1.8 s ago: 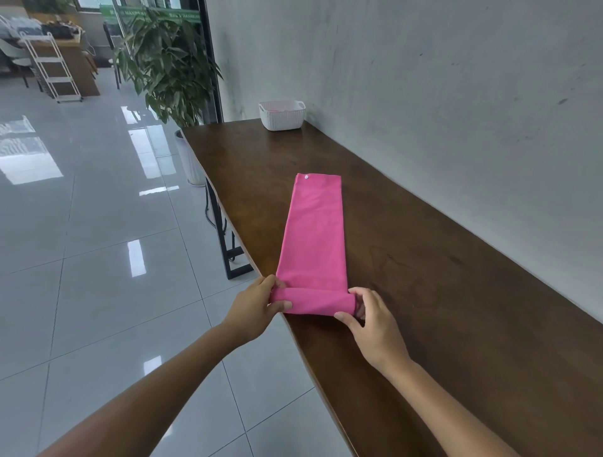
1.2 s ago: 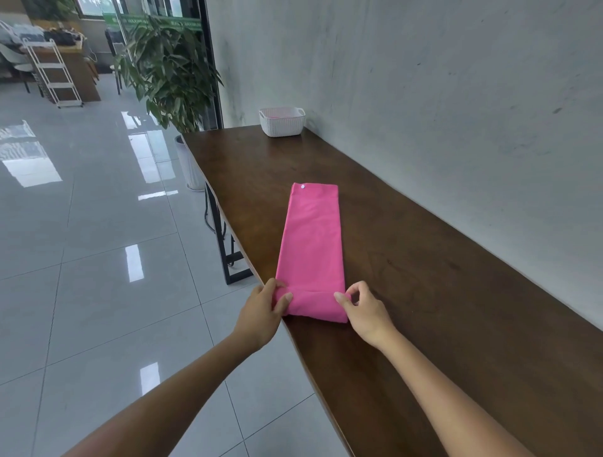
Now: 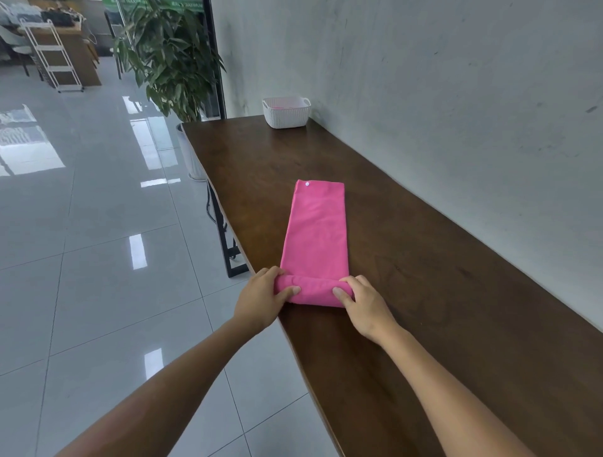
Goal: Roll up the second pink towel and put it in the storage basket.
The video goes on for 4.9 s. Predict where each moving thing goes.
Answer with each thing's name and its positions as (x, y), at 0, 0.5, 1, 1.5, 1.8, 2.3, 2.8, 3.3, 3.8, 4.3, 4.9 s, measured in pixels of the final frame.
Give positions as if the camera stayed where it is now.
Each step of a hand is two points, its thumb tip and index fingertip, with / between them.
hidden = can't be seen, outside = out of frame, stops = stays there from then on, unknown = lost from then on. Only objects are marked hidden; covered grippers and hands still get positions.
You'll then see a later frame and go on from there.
pink towel: (316, 245) (312, 233) (307, 223) (303, 227) (304, 224) (301, 224) (302, 219) (299, 225) (301, 224) (302, 229) (299, 248)
left hand: (299, 284)/(285, 275) (298, 251)/(279, 264) (293, 246)/(276, 256) (280, 238)/(274, 239) (291, 243)/(291, 242) (283, 225)/(280, 239) (284, 225)/(277, 233) (286, 220)/(281, 230) (292, 218)/(283, 222) (294, 218)/(287, 228) (302, 222)/(289, 239)
right hand: (336, 286)/(338, 284) (341, 255)/(349, 268) (335, 242)/(337, 257) (327, 243)/(330, 264) (333, 231)/(337, 240) (303, 242)/(315, 246) (311, 219)/(316, 229) (296, 231)/(305, 238) (314, 218)/(317, 233) (314, 221)/(315, 242) (318, 233)/(317, 245)

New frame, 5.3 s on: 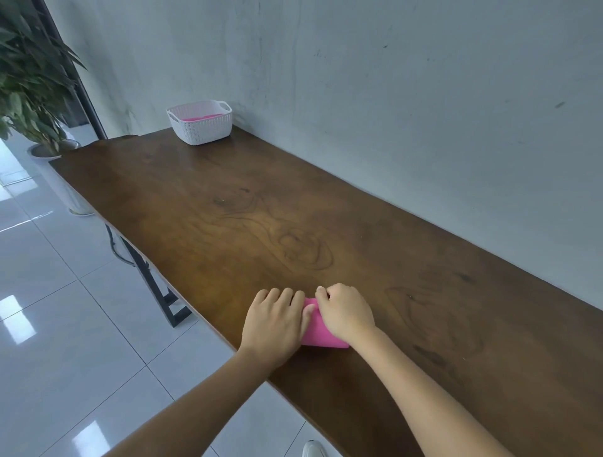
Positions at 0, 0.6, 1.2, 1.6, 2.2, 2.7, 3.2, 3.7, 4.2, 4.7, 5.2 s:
pink towel: (315, 324) (310, 317) (267, 239) (220, 201) (146, 176) (22, 150) outside outside (63, 117) (101, 119) (97, 89)
left hand: (307, 301)/(291, 311) (311, 302)/(299, 295) (283, 263)/(273, 236) (237, 202)/(242, 206) (161, 159)/(172, 172) (55, 139)/(74, 152) (3, 143)/(31, 162) (22, 133)/(56, 157) (93, 133)/(114, 134) (112, 148)/(136, 137) (116, 119)/(134, 110)
right hand: (322, 283)/(327, 310) (333, 283)/(330, 308) (291, 215)/(283, 245) (236, 193)/(241, 195) (188, 188)/(181, 171) (120, 173)/(109, 167) (78, 154)/(86, 160) (30, 153)/(56, 154) (102, 127)/(118, 129) (130, 120)/(154, 129) (128, 109)/(142, 102)

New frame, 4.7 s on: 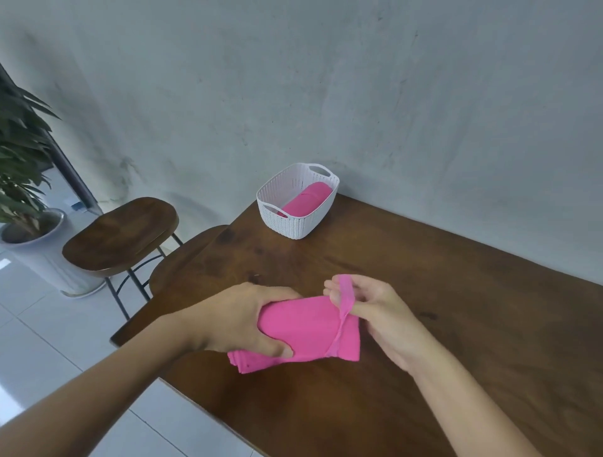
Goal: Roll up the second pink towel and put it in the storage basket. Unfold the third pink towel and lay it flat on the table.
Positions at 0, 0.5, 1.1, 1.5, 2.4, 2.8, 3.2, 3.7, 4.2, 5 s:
pink towel: (300, 330) (272, 264) (228, 180) (267, 150) (274, 165) (275, 179) hidden hidden hidden hidden
left hand: (295, 354)/(308, 306) (280, 289)/(292, 254) (241, 203)/(255, 193) (282, 188)/(277, 153) (297, 198)/(295, 172) (372, 308)/(372, 294) outside outside outside outside
right hand: (323, 296)/(327, 278) (298, 267)/(305, 239) (284, 215)/(300, 191) (280, 220)/(286, 202) (318, 270)/(319, 257) (407, 375)/(409, 358) outside outside unknown

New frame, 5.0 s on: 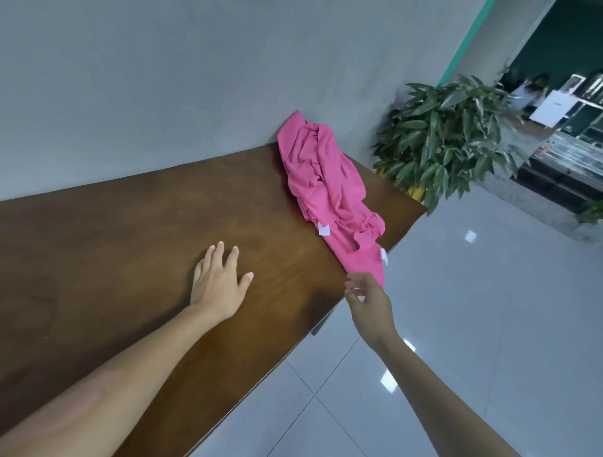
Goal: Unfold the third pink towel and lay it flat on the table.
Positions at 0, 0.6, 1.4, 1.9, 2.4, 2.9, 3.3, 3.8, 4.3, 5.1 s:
pink towel: (337, 184) (338, 188) (335, 163) (295, 193) (293, 197) (305, 192) (303, 183) (277, 204) (241, 252) (232, 293)
left hand: (249, 270)/(233, 246) (254, 267)/(236, 247) (234, 266)/(230, 253) (115, 256)/(126, 262) (196, 269)/(190, 260) (203, 292)/(217, 274) (187, 240)/(203, 244) (70, 274)/(97, 285) outside outside
right hand: (352, 290)/(348, 279) (359, 226)/(362, 214) (352, 138)/(352, 148) (230, 206)/(242, 225) (287, 246)/(290, 252) (311, 252)/(312, 258) (286, 238)/(283, 210) (248, 224)/(241, 229) (171, 322)/(171, 289) (222, 354)/(203, 345)

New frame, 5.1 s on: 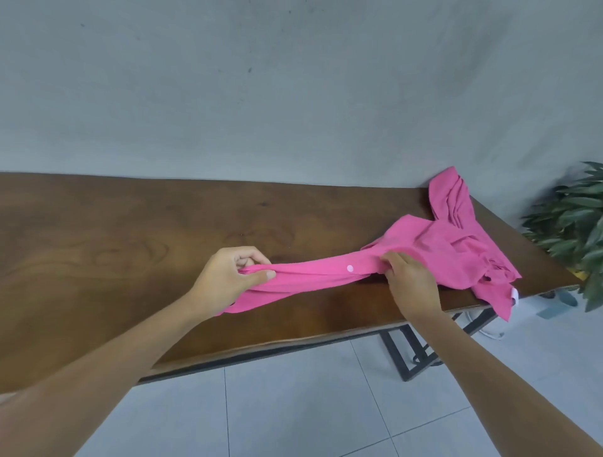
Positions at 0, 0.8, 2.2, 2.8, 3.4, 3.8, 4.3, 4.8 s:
pink towel: (396, 256) (416, 344) outside outside outside outside outside (56, 366)
left hand: (274, 273)/(271, 271) (235, 399)/(219, 426) outside outside outside outside outside outside
right hand: (394, 275)/(387, 265) (400, 352)/(390, 333) outside outside outside outside (109, 329)/(131, 340) (177, 268)/(181, 276)

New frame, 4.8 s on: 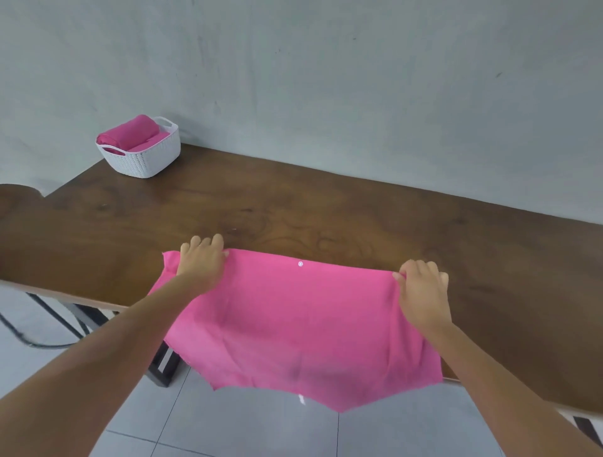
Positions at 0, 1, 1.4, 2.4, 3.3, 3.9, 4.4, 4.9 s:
pink towel: (300, 328) (303, 249) (301, 223) (294, 224) (297, 275) (292, 274) (321, 280) (310, 278)
left hand: (222, 248)/(215, 251) (251, 179)/(248, 181) (259, 160)/(255, 161) (315, 197)/(310, 192) (364, 271)/(359, 274) (371, 268)/(361, 249) stops
right hand: (402, 274)/(406, 283) (374, 199)/(377, 208) (368, 179)/(373, 186) (432, 217)/(434, 213) (443, 323)/(449, 336) (455, 303)/(456, 318) (502, 257)/(512, 262) (477, 313)/(480, 315)

